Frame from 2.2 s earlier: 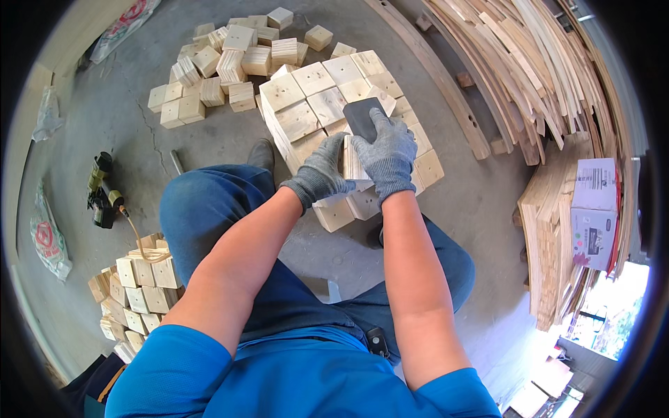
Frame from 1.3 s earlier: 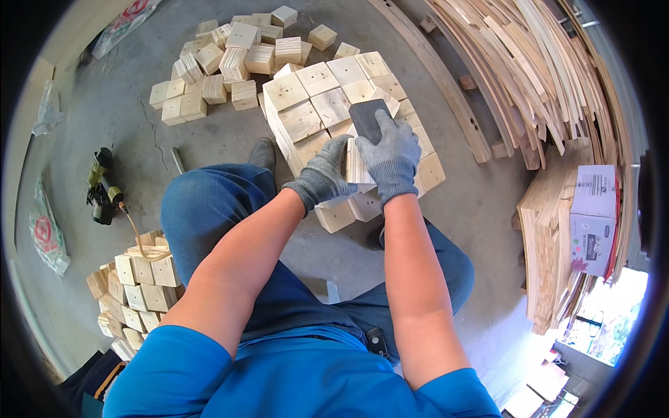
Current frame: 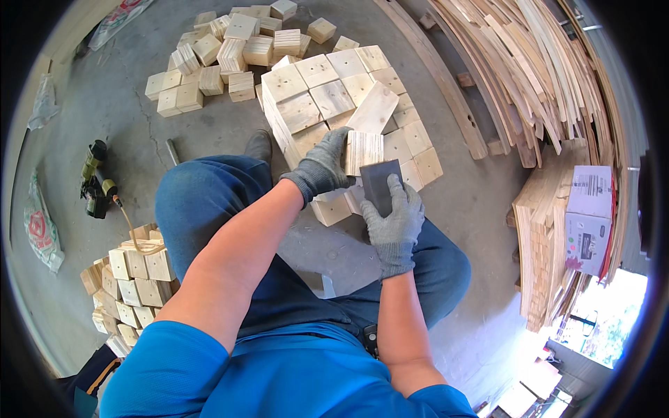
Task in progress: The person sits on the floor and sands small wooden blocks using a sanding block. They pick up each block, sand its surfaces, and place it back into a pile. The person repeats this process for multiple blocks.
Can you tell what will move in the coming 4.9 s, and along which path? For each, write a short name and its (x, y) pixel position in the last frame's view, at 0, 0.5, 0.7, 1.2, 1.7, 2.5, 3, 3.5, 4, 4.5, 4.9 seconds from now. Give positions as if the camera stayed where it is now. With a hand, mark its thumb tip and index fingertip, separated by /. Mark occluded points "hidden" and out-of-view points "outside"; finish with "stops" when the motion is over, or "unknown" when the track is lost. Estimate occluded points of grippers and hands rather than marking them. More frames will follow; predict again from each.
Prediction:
dark gray sanding block: (383, 185) (409, 121) (439, 157) (452, 175) (449, 176) (448, 169) (446, 173) (421, 177) (384, 177) (389, 156) (387, 178)
pale wooden cube block: (364, 152) (364, 156) (363, 155) (351, 150) (350, 150) (357, 147) (358, 150) (357, 155) (362, 155) stops
left hand: (357, 180)/(353, 133) (357, 181)/(351, 133) (355, 182)/(349, 133) (343, 180)/(339, 115) (342, 176)/(354, 119) (347, 164)/(367, 125) (340, 175)/(361, 166) (337, 186)/(326, 120) (355, 185)/(346, 127) (362, 183)/(352, 133) (363, 182)/(353, 133)
right hand: (365, 202)/(393, 175) (397, 136)/(421, 115) (429, 167)/(451, 146) (444, 185)/(464, 170) (440, 188)/(459, 172) (437, 183)/(458, 165) (437, 187)/(457, 169) (408, 198)/(431, 173) (370, 196)/(392, 169) (373, 174)/(398, 148) (368, 191)/(393, 166)

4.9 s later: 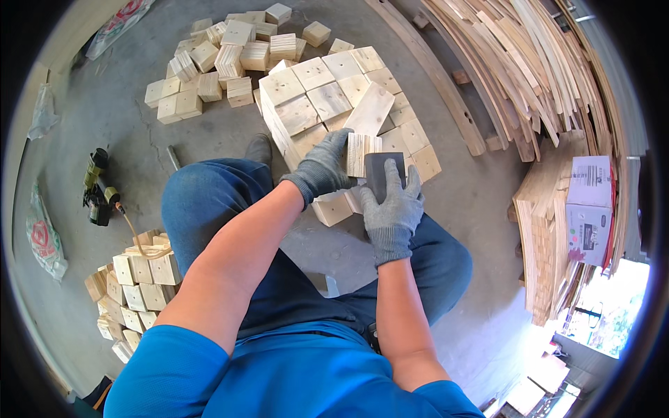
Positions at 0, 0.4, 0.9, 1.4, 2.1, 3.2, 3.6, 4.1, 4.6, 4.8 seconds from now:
dark gray sanding block: (386, 176) (387, 135) (383, 172) (380, 150) (372, 119) (373, 145) (381, 179) (391, 143) (389, 165) (390, 125)
right hand: (368, 190)/(391, 163) (372, 153)/(391, 126) (364, 187)/(388, 159) (364, 166)/(384, 138) (357, 134)/(376, 110) (361, 161)/(380, 133) (364, 194)/(384, 166) (376, 158)/(397, 134) (375, 180)/(394, 152) (377, 139)/(395, 116)

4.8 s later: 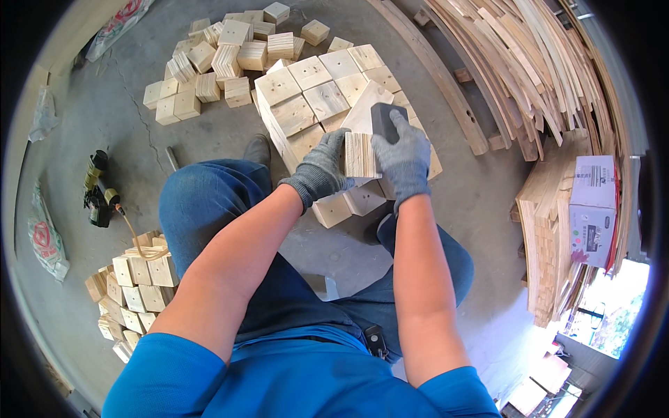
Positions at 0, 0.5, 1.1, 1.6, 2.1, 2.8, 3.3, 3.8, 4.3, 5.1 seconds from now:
dark gray sanding block: (389, 125) (457, 173) (478, 204) (477, 204) (478, 207) (474, 206) (469, 205) (461, 194) (459, 197) (459, 209)
pale wooden cube block: (362, 156) (362, 156) (382, 216) (357, 207) (367, 192) (369, 192) (378, 196) stops
left hand: (356, 177)/(348, 133) (354, 180)/(349, 133) (373, 221)/(369, 199) (353, 204)/(344, 203) (348, 201)/(343, 202) (351, 198)/(352, 199) (364, 219)/(362, 221) (362, 177)/(361, 169) (237, 74)/(239, 72) (253, 73)/(259, 46)
right hand: (375, 140)/(394, 115) (449, 174)/(465, 159) (475, 203)/(487, 195) (475, 204)/(486, 198) (474, 207)/(489, 200) (469, 209)/(486, 198) (463, 210)/(479, 196) (453, 199)/(471, 184) (452, 203)/(471, 185) (457, 222)/(473, 199)

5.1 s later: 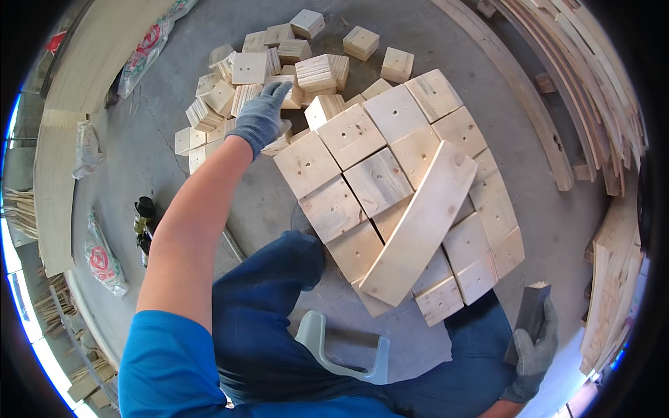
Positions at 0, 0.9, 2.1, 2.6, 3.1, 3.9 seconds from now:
dark gray sanding block: (529, 317) (532, 313) (527, 322) (523, 321) (523, 318) (418, 273)
pale wooden cube block: (250, 69) (262, 61) (434, 247) (402, 246) (410, 247) (394, 258)
left hand: (285, 119)/(285, 82) (261, 72)/(245, 44) (410, 263)/(417, 203) (393, 270)/(368, 199) (404, 268)/(391, 204) (409, 275)/(399, 214)
right hand: (520, 337)/(548, 301) (519, 327)/(545, 295) (513, 336)/(542, 310) (511, 333)/(541, 306) (505, 331)/(540, 305) (403, 291)/(424, 260)

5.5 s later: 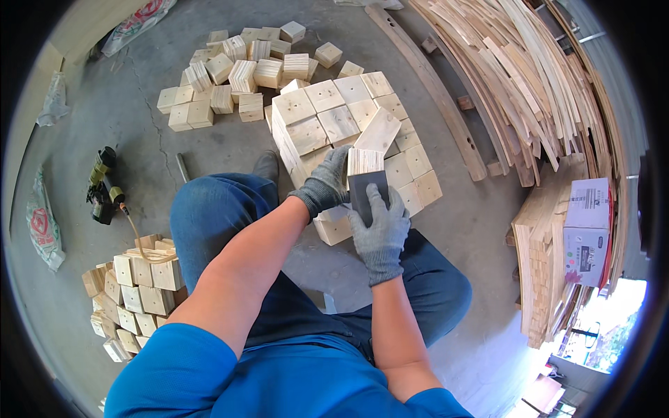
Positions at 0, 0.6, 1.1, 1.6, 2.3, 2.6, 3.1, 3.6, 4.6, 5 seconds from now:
dark gray sanding block: (369, 195) (381, 137) (376, 193) (388, 146) (386, 141) (389, 154) (386, 177) (383, 160) (366, 181) (365, 176)
right hand: (355, 213)/(373, 184) (370, 153)/(387, 130) (361, 210)/(382, 182) (374, 161)/(391, 138) (375, 155)/(394, 134) (376, 169)/(396, 148) (373, 192)/(391, 167) (371, 176)/(389, 151) (355, 201)/(372, 172) (354, 196)/(369, 167)

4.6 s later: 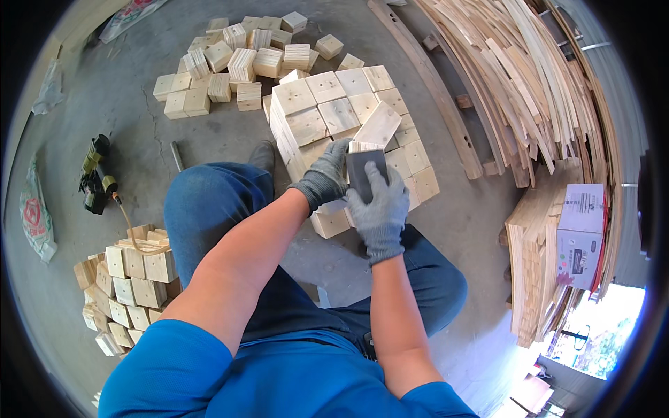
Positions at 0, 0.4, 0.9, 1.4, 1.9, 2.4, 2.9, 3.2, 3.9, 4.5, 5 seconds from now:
dark gray sanding block: (367, 175) (365, 170) (369, 165) (374, 173) (418, 160) (457, 199) (457, 199) (457, 199) (451, 200) stops
pale wooden cube block: (363, 149) (360, 146) (350, 160) (361, 153) (364, 164) (358, 161) (353, 158) (355, 160) (355, 175) (355, 183) (366, 170)
left hand: (359, 184)/(352, 142) (361, 186)/(352, 143) (360, 189)/(351, 143) (358, 190)/(351, 141) (353, 188)/(350, 142) (348, 193)/(341, 135) (349, 155)/(334, 135) (356, 163)/(343, 142) (349, 202)/(345, 148) (350, 198)/(343, 154) (362, 190)/(357, 142)
right hand: (354, 194)/(373, 166) (354, 189)/(370, 160) (356, 183)/(375, 156) (362, 193)/(379, 165) (410, 172)/(426, 151) (452, 200)/(464, 193) (449, 201)/(465, 192) (449, 203)/(466, 193) (444, 205)/(462, 194) stops

